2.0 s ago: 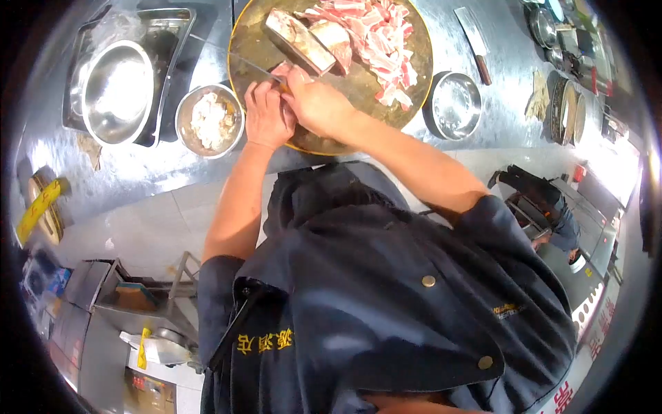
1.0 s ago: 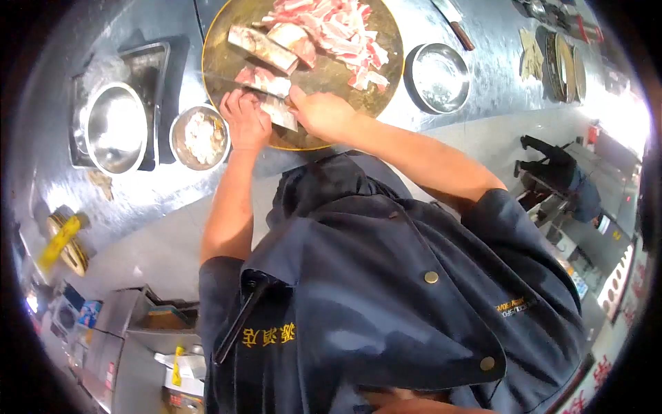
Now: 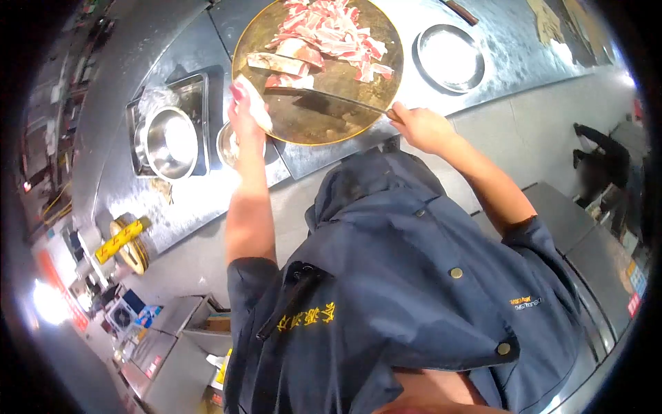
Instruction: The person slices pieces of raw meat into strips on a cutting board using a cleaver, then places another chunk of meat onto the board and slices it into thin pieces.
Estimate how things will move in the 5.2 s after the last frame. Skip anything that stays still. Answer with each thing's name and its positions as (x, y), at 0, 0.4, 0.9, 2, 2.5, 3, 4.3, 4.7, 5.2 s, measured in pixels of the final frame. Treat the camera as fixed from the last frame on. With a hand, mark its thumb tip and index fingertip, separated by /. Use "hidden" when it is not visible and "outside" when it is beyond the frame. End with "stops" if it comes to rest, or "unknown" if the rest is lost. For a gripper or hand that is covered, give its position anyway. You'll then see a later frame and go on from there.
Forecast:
steel cleaver: (346, 103) (343, 115) (343, 105) (307, 85) (300, 104) (287, 99) (272, 96) (285, 99) (288, 100)
fatty meat block: (251, 101) (218, 103) stops
small red meat chunk: (290, 82) (282, 82) (280, 91) (283, 102) (277, 107) stops
left hand: (246, 91)/(241, 91) (294, 74)/(274, 84) (268, 81)/(270, 80) (287, 110)/(287, 98) (289, 111)/(291, 102) (287, 112)/(291, 100) (291, 111)/(291, 102) (288, 112)/(291, 107) (285, 118)/(287, 110)
right hand: (394, 124)/(399, 114) (390, 142)/(392, 130) (390, 129)/(386, 114) (356, 105)/(360, 100) (345, 123)/(348, 116) (328, 119)/(329, 114) (313, 112)/(314, 108) (322, 116)/(324, 110) (330, 115)/(332, 110)

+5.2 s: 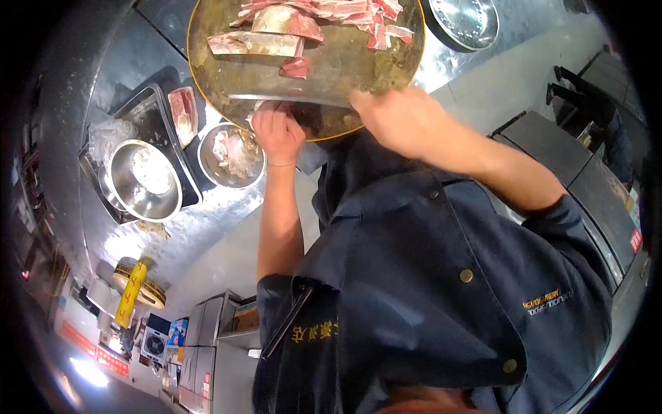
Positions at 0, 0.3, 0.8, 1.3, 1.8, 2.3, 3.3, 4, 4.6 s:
steel cleaver: (300, 97) (283, 99) (299, 105) (268, 93) (289, 100) (293, 107) (289, 106) (280, 105) (255, 102)
right hand: (368, 111)/(368, 102) (350, 114)/(347, 105) (364, 121)/(361, 111) (326, 107)/(325, 99) (354, 122)/(353, 113) (355, 129)/(357, 121) (350, 126)/(351, 118) (342, 128)/(340, 117) (312, 121)/(312, 110)

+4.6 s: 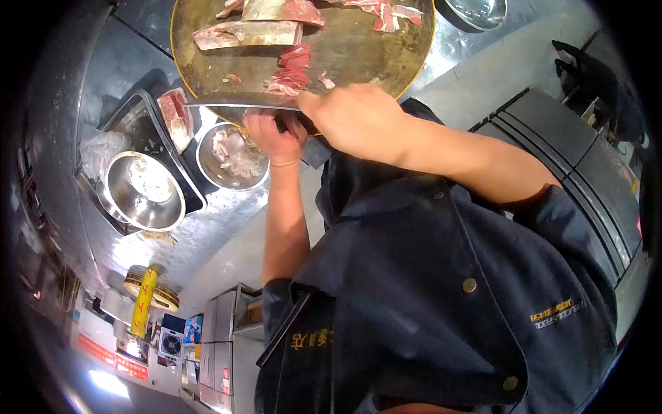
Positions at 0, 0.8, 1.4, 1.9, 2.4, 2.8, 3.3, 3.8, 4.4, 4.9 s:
steel cleaver: (254, 101) (256, 106) (283, 115) (254, 103) (289, 113) (254, 113) (241, 108) (239, 111) (251, 114) (278, 117)
left hand: (288, 108)/(278, 97) (285, 110)/(276, 99) (288, 105)/(274, 100) (282, 108)/(273, 104) (282, 110)/(273, 102) (285, 110)/(274, 106) (282, 110)/(274, 105) (279, 111)/(270, 109) stops
right hand: (321, 118)/(320, 105) (330, 123)/(328, 113) (359, 136)/(358, 122) (323, 118)/(317, 106) (366, 137)/(367, 125) (333, 126)/(330, 113) (304, 117)/(303, 106) (306, 121)/(304, 108) (318, 118)/(313, 108) (353, 130)/(351, 119)

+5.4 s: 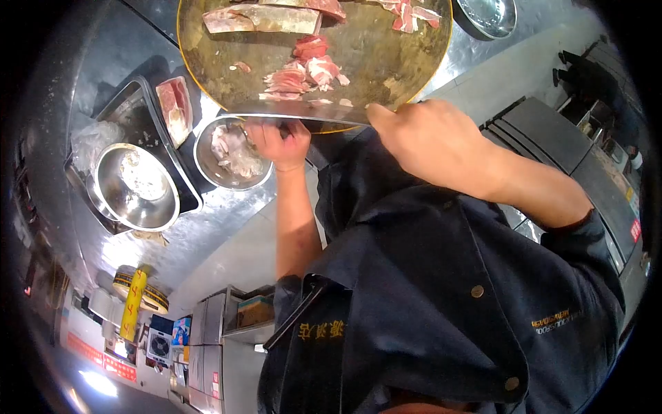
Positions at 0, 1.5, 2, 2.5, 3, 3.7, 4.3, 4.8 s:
steel cleaver: (307, 113) (295, 115) (280, 119) (298, 114) (321, 58) (344, 86) (305, 78) (308, 82)
small red meat chunk: hidden hidden hidden hidden (278, 108) (303, 102) hidden hidden
small bunch of thin meat slices: (305, 68) (305, 68) (305, 68) (305, 68) (316, 45) (313, 49) stops
left hand: (288, 108)/(278, 100) (282, 116)/(270, 107) (283, 115)/(271, 108) (282, 118)/(271, 107) (282, 120)/(270, 107) (309, 94)/(306, 82) (303, 93)/(305, 91) (304, 95)/(305, 90)
right hand: (394, 133)/(389, 117) (378, 137)/(373, 123) (365, 133)/(363, 121) (377, 132)/(374, 119) (390, 76)/(389, 66) (428, 103)/(425, 91) (390, 86)/(385, 75) (387, 87)/(382, 76)

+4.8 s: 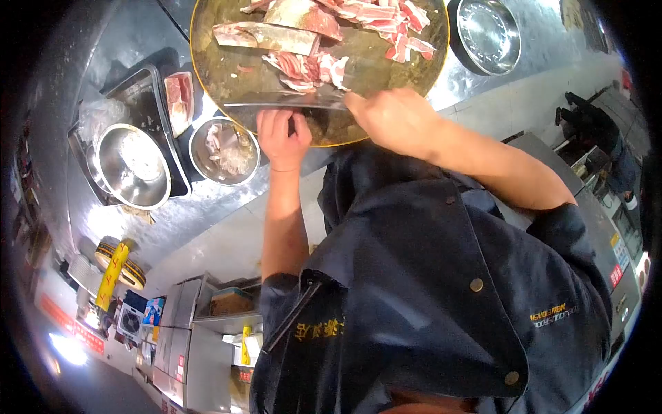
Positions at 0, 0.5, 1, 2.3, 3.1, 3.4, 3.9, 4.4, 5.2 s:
steel cleaver: (295, 101) (318, 108) (275, 100) (266, 95) (244, 97) (265, 98) (251, 99) (299, 84) (307, 116)
small red meat chunk: hidden hidden (275, 112) (255, 98) hidden hidden hidden (259, 93) hidden
left hand: (292, 110)/(293, 107) (295, 108)/(291, 101) (285, 107)/(273, 101) (264, 109)/(261, 95) (265, 107)/(257, 102) (265, 108)/(259, 103) (265, 109)/(259, 106) (259, 97)/(253, 88) (275, 119)/(276, 105)
right hand: (365, 115)/(362, 104) (394, 126)/(392, 114) (341, 108)/(339, 98) (319, 114)/(332, 102) (295, 112)/(307, 102) (317, 119)/(331, 109) (304, 117)/(317, 109) (353, 104)/(362, 98) (361, 145)/(375, 139)

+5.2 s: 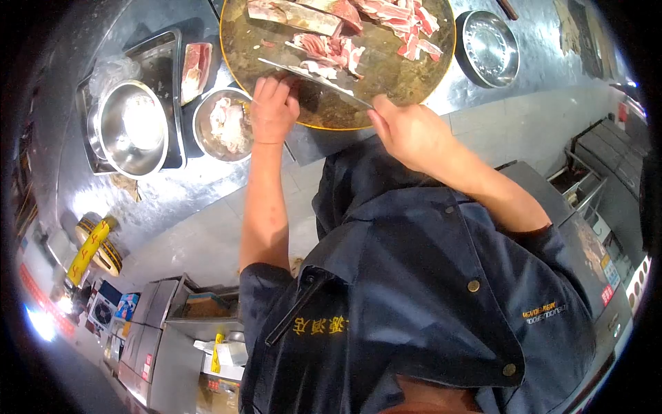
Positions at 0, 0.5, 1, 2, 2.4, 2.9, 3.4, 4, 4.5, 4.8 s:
steel cleaver: (324, 83) (316, 73) (318, 73) (404, 121) (377, 103) (350, 31) (390, 71) (358, 46) (365, 70) (355, 62)
long meat strip with pale skin: (295, 17) (295, 17) (295, 17) (297, 18) (278, 40) (239, 64) (275, 74) (274, 72) (275, 71) (295, 85)
small bunch of thin meat slices: (327, 54) (327, 54) (327, 54) (327, 54) (327, 54) (333, 24) stops
left hand: (287, 95)/(291, 80) (286, 89)/(291, 76) (289, 88)/(290, 80) (354, 34)/outside (283, 48)/(278, 27) (256, 78)/(237, 54) (301, 26)/(267, 33) (272, 49)/(233, 40) (276, 112)/(269, 82) (289, 99)/(288, 76)
right hand: (372, 116)/(385, 115) (362, 105)/(374, 103) (364, 105)/(376, 105) (447, 150)/(465, 132) (417, 126)/(427, 111) (398, 51)/(414, 54) (434, 108)/(441, 110) (398, 80)/(410, 80) (417, 110)/(417, 92) (406, 101)/(413, 86)

